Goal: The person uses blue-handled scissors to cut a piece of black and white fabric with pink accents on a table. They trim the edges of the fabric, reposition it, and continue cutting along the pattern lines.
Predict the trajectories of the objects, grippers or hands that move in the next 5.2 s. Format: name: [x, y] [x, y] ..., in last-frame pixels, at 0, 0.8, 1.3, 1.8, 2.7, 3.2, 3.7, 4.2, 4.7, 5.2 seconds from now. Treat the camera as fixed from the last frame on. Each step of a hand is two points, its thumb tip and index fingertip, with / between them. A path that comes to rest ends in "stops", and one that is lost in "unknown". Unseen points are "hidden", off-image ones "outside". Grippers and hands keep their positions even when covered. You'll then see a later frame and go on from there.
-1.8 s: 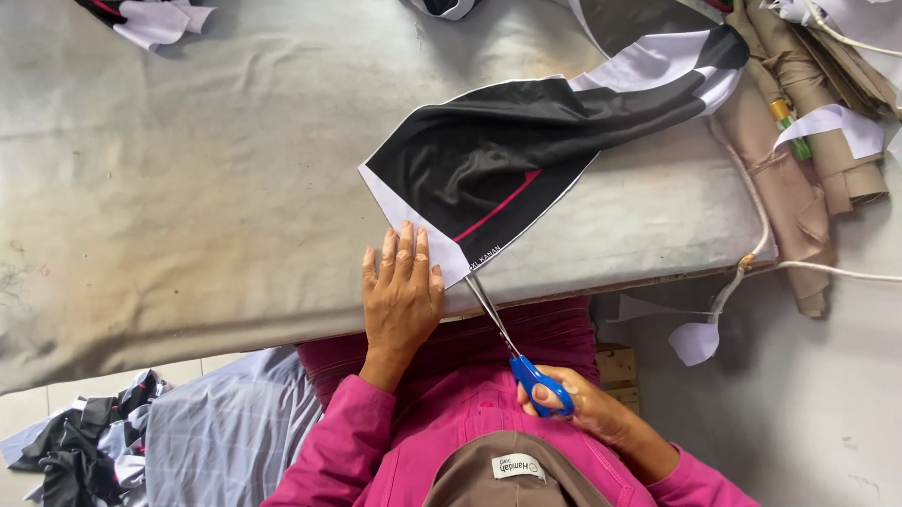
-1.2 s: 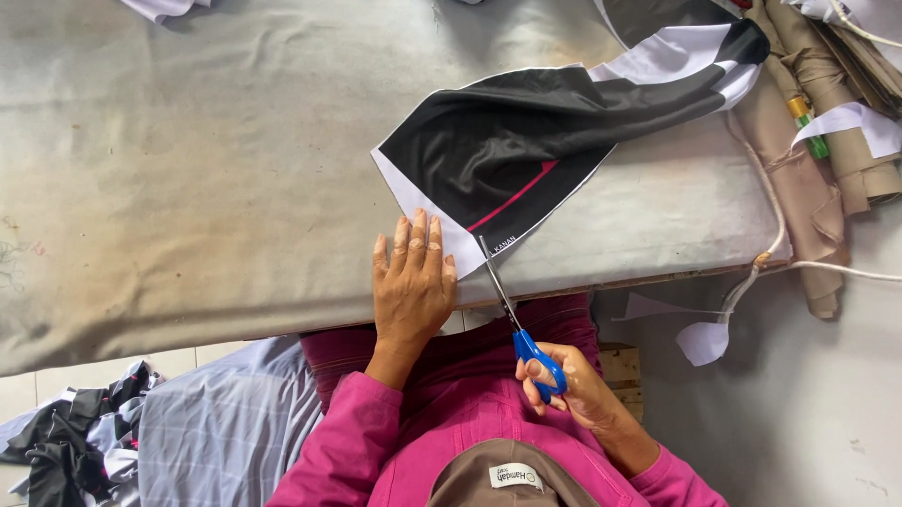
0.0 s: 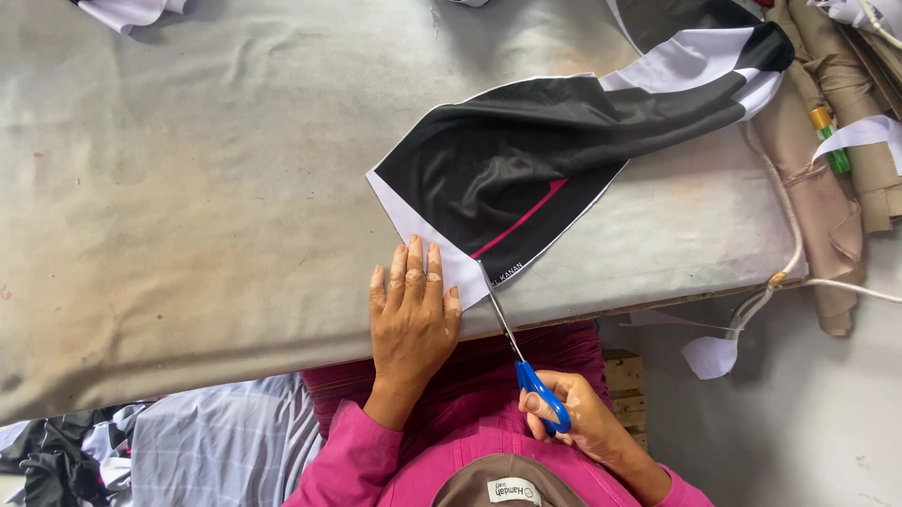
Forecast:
blue-handled scissors: [520, 361] [526, 354] [538, 346] [539, 324] [535, 309] [522, 301] [508, 290] [505, 290] [497, 285] [484, 275]
right hand: [521, 397]/[526, 413] [529, 391]/[537, 404] [547, 384]/[555, 393] [549, 361]/[566, 369] [539, 345]/[563, 353] [527, 336]/[546, 344] [513, 322]/[527, 332] [512, 325]/[527, 332] [499, 319]/[516, 328] [487, 309]/[507, 319]

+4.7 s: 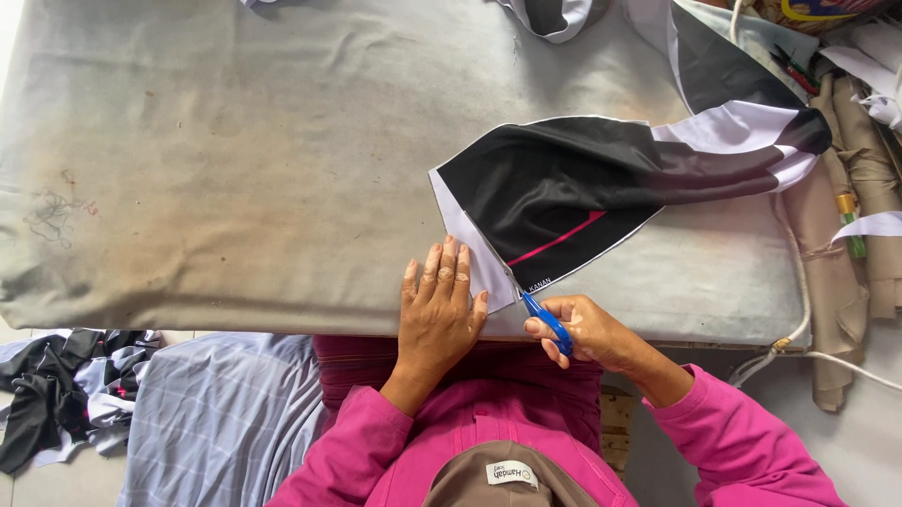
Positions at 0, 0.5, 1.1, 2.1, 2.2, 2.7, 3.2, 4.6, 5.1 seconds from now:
blue-handled scissors: [524, 296] [515, 284] [506, 276] [490, 254] [489, 251] [503, 258] [773, 289] [814, 275] [814, 275]
black and white fabric with pink accents: [617, 168] [617, 168] [617, 168] [617, 168] [617, 168] [617, 168] [617, 168] [632, 205] [489, 226]
white fabric offcut: hidden hidden hidden [457, 228] [457, 228] [463, 237] [506, 303] hidden hidden
left hand: [484, 292]/[466, 248] [483, 293]/[466, 248] [483, 293]/[467, 248] [483, 294]/[466, 249] [483, 294]/[466, 249] [481, 292]/[478, 267] [478, 261]/[474, 258] [448, 339]/[451, 330] [143, 392]/[163, 391]
right hand: [521, 327]/[534, 338] [513, 315]/[528, 329] [502, 304]/[517, 318] [485, 275]/[499, 293] [484, 275]/[498, 291] [504, 279]/[512, 294] [736, 307]/[730, 326] [547, 399]/[539, 283] [601, 155]/[590, 157]

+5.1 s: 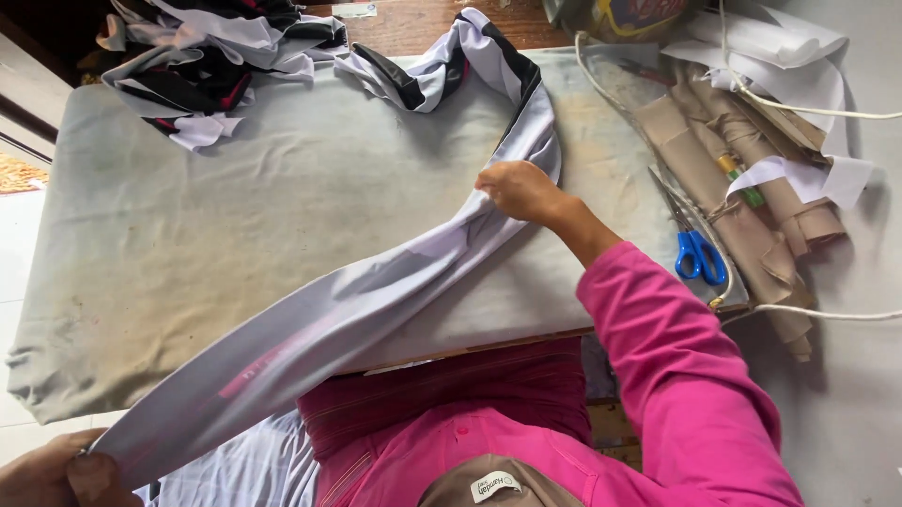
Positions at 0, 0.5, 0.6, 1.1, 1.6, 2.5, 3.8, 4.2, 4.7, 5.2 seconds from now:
blue-handled scissors: [688, 235] [688, 235] [688, 235] [688, 235] [688, 235] [688, 235] [690, 239] [692, 243] [600, 345] [534, 354]
black and white fabric with pink accents: [423, 268] [390, 237] [372, 217] [400, 128] [431, 203] [436, 214] [388, 236] [399, 214] [394, 216] [396, 224]
left hand: [123, 454]/[141, 453] [69, 376]/[31, 373] [53, 286]/[59, 301] [196, 311]/[201, 311] [275, 418]/[274, 414] [186, 328]/[181, 338] [444, 189]/[447, 184] [582, 198]/[583, 167] [369, 186]/[356, 170] [419, 275]/[401, 241]
right hand: [485, 186]/[481, 189] [513, 131]/[504, 141] [529, 78]/[523, 90] [591, 82]/[574, 64] [607, 183]/[591, 165] [559, 222]/[561, 204] [698, 266]/[709, 249] [696, 279]/[709, 274] [613, 391]/[600, 392] [560, 384]/[556, 402]

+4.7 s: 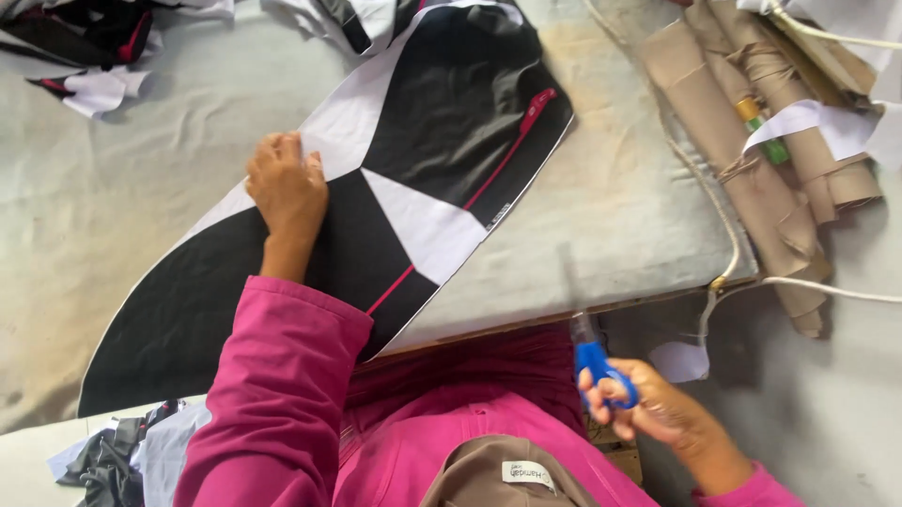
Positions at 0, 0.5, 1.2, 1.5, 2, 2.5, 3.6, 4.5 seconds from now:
blue-handled scissors: [585, 338] [507, 359] [489, 365] [499, 344] [506, 333] [503, 333] [489, 337] [446, 348]
left hand: [314, 159]/[296, 139] [375, 269]/[351, 231] [363, 298]/[347, 265] [361, 298]/[347, 266] [365, 298]/[350, 266] [388, 307]/[350, 267] [391, 311]/[349, 270] [388, 314]/[367, 274]
right hand: [598, 387]/[584, 384] [536, 393]/[534, 405] [524, 393]/[520, 405] [533, 374]/[529, 387] [526, 362]/[536, 370] [523, 364]/[537, 371] [506, 365]/[521, 373] [465, 365]/[463, 391]

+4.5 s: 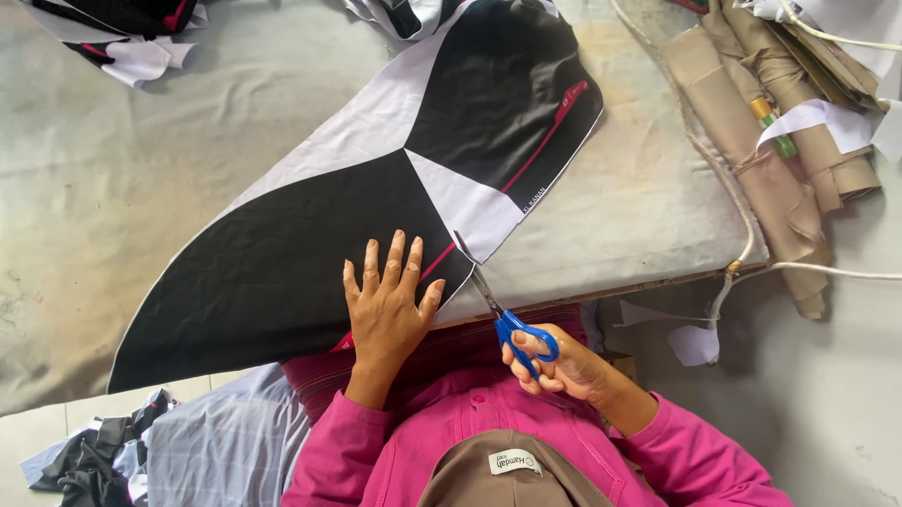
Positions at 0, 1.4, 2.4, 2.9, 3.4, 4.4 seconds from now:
blue-handled scissors: [499, 313] [489, 309] [483, 295] [472, 271] [470, 270] [456, 249]
right hand: [515, 330]/[508, 358] [486, 331]/[491, 351] [479, 316]/[489, 337] [472, 291]/[478, 315] [467, 292]/[477, 314] [453, 263]/[462, 287]

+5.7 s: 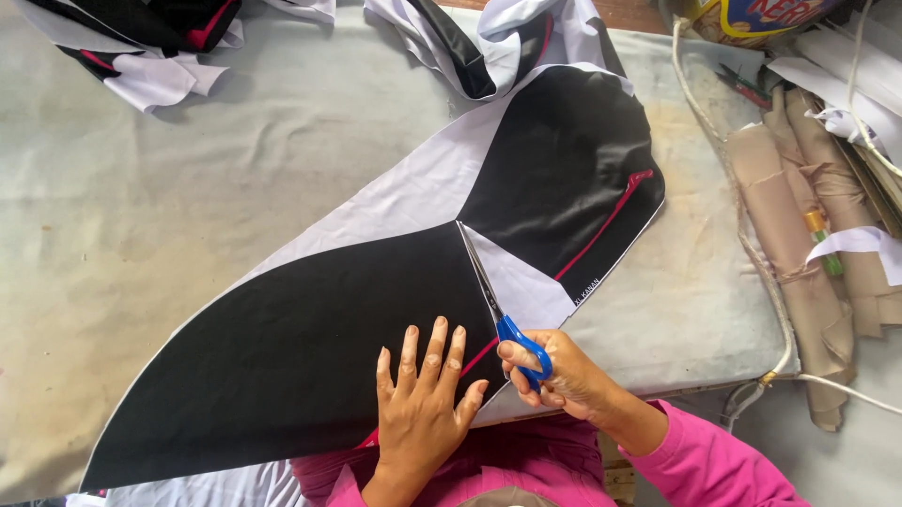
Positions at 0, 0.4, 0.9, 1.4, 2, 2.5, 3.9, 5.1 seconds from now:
blue-handled scissors: [502, 318] [502, 316] [615, 259] [677, 173] [669, 234] [631, 204] [634, 340] [650, 230]
black and white fabric with pink accents: [440, 251] [440, 251] [449, 262] [460, 269] [563, 335] [552, 328] [513, 323] [500, 319]
left hand: [484, 378]/[462, 330] [484, 376]/[462, 329] [501, 401]/[490, 378] [508, 424]/[498, 436] [289, 432]/[268, 419] [243, 401]/[237, 406] [380, 445]/[330, 484] [419, 255]/[406, 231]
right hand: [498, 346]/[507, 367] [499, 342]/[508, 362] [595, 304]/[620, 303] [678, 216]/[693, 205] [663, 253]/[667, 236] [646, 235]/[655, 230] [633, 389]/[633, 378] [631, 264]/[658, 264]

